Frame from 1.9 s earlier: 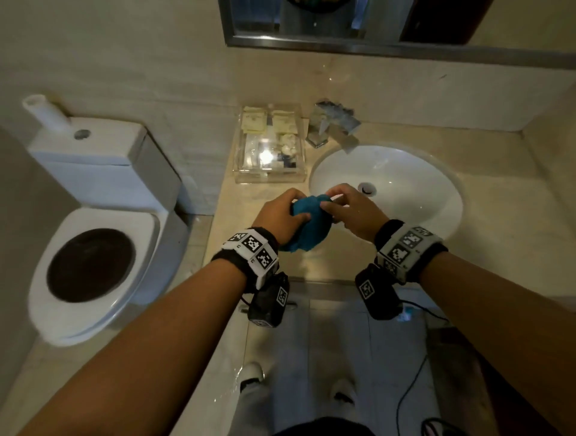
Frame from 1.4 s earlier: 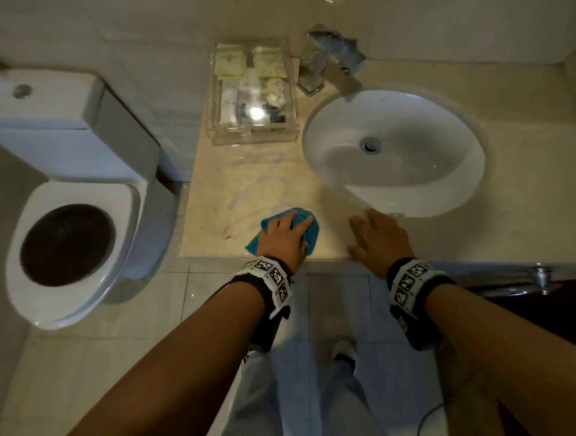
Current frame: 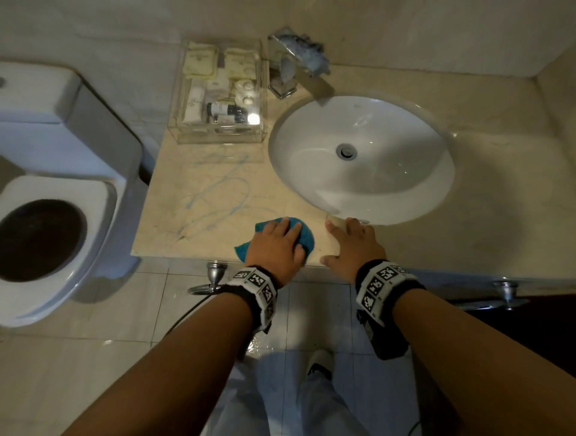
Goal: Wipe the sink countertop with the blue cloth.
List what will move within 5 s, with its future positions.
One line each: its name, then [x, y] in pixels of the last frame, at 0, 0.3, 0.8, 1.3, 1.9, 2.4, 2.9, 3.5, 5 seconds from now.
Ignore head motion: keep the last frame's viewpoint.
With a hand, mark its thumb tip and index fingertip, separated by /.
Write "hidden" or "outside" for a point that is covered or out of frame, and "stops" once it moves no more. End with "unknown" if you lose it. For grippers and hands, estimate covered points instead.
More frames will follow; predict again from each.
blue cloth: [279, 239] [245, 233] [255, 238] [285, 241] [255, 235] [247, 236] [246, 233] [257, 233] [162, 215]
left hand: [300, 242]/[297, 215] [265, 235]/[271, 207] [272, 243]/[279, 214] [298, 250]/[309, 220] [267, 243]/[284, 218] [261, 239]/[271, 211] [263, 234]/[268, 216] [271, 237]/[280, 213] [163, 226]/[167, 198]
right hand: [321, 257]/[329, 219] [322, 257]/[328, 219] [323, 257]/[333, 223] [321, 256]/[332, 223] [303, 246]/[310, 214] [271, 248]/[286, 211] [271, 248]/[286, 209] [271, 247]/[285, 210] [243, 246]/[262, 198]

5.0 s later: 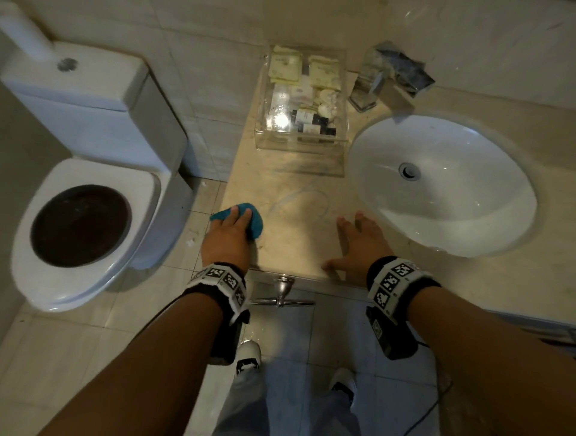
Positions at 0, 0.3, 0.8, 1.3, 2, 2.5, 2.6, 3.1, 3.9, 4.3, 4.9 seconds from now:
blue cloth: [239, 221] [295, 244] [284, 225] [272, 210] [315, 215] [323, 211] [319, 210] [316, 211] [284, 204] [299, 210] [291, 198]
left hand: [240, 233]/[245, 204] [308, 253]/[319, 224] [300, 228]/[307, 201] [300, 215]/[297, 192] [344, 219]/[340, 197] [342, 215]/[351, 197] [336, 215]/[347, 197] [334, 214]/[345, 198] [291, 211]/[304, 186] [308, 212]/[318, 190] [289, 200]/[300, 175]
right hand: [323, 263]/[341, 214] [324, 261]/[342, 214] [322, 263]/[341, 213] [330, 262]/[350, 214] [329, 262]/[350, 214] [328, 262]/[349, 215] [330, 262]/[350, 214] [328, 261]/[350, 212] [309, 245]/[334, 194] stops

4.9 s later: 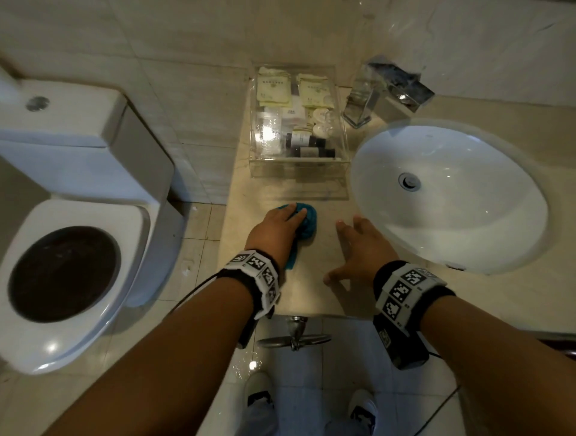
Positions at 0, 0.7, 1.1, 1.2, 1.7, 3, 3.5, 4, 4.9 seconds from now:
blue cloth: [295, 228] [297, 224] [284, 200] [301, 203] [304, 196] [290, 237] [251, 233] [302, 249] [356, 268]
left hand: [293, 231]/[302, 202] [311, 229]/[323, 206] [301, 207]/[307, 185] [318, 212]/[327, 192] [318, 204]/[330, 182] [303, 243]/[318, 222] [264, 249]/[275, 216] [309, 262]/[331, 234] [379, 286]/[387, 256]
right hand: [323, 279]/[341, 218] [323, 279]/[339, 217] [325, 278]/[339, 216] [324, 277]/[339, 216] [324, 275]/[338, 215] [325, 278]/[342, 216] [328, 292]/[345, 228] [369, 310]/[387, 249] [368, 301]/[391, 247]

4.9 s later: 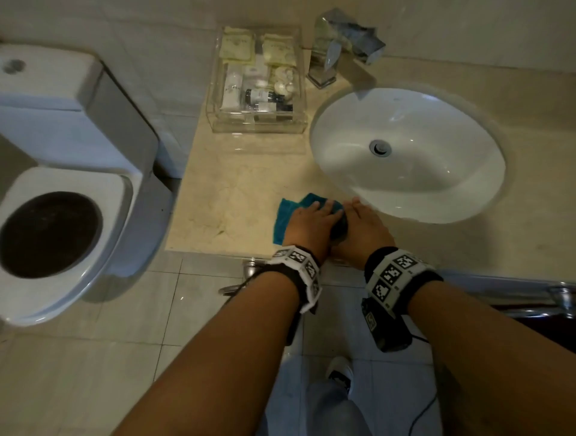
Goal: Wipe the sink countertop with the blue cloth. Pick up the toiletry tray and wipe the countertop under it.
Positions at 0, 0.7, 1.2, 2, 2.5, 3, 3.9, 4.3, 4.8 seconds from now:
blue cloth: [310, 218] [253, 232] [222, 214] [257, 161] [266, 179] [292, 119] [372, 106] [335, 87] [223, 77]
left hand: [330, 233]/[340, 206] [270, 241]/[281, 215] [237, 221]/[247, 193] [272, 171]/[282, 147] [257, 181]/[266, 179] [311, 51]/[291, 60] [379, 39]/[379, 49] [290, 72]/[289, 69] [215, 23]/[202, 31]
right hand: [317, 246]/[344, 199] [287, 259]/[296, 198] [272, 220]/[290, 174] [271, 217]/[288, 167] [278, 201]/[289, 168] [293, 123]/[306, 41] [389, 92]/[383, 67] [348, 43]/[333, 41] [243, 34]/[244, 10]

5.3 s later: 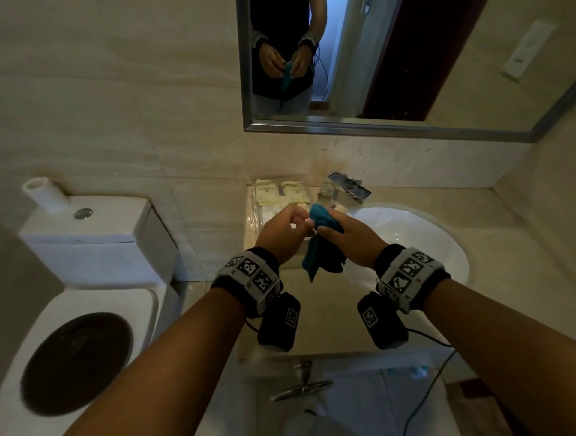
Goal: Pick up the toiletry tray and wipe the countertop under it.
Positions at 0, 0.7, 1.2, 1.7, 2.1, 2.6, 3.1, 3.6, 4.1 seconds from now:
blue cloth: [324, 241] [327, 230] [328, 226] [327, 227] [325, 225] [324, 225] [321, 226] [305, 217] [307, 216]
clear plastic toiletry tray: [282, 203] [282, 203] [282, 203] [286, 210] [286, 211] [286, 211] [282, 211] [264, 206] [220, 205]
left hand: [311, 219]/[309, 219] [276, 225]/[274, 222] [262, 217]/[258, 207] [272, 217]/[255, 209] [274, 220]/[256, 213] [272, 221]/[255, 209] [270, 222]/[253, 207] [249, 218]/[234, 205] [210, 220]/[196, 205]
right hand: [317, 226]/[312, 215] [318, 217]/[320, 215] [326, 214]/[329, 208] [325, 219]/[327, 216] [321, 217]/[322, 213] [319, 218]/[319, 212] [317, 222]/[316, 215] [303, 210]/[301, 202] [304, 207]/[304, 197]

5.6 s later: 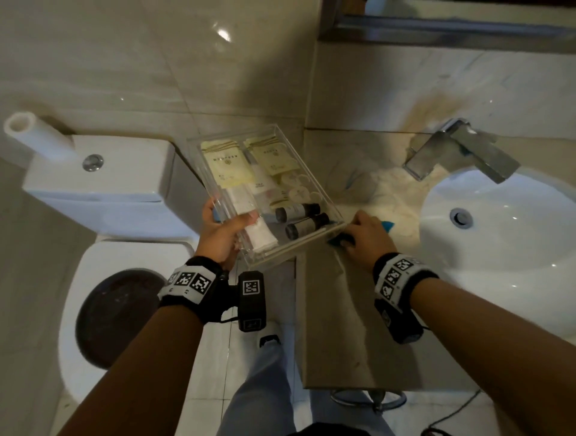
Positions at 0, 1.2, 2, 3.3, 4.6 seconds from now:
blue cloth: [360, 234] [392, 214] [350, 250] [397, 189] [352, 202]
left hand: [256, 219]/[227, 193] [250, 215]/[224, 190] [248, 213]/[225, 186] [256, 209]/[237, 186] [256, 208]/[235, 187]
right hand: [341, 238]/[338, 231] [397, 223]/[390, 209] [343, 249]/[332, 234] [399, 195]/[397, 183] [360, 205]/[350, 194]

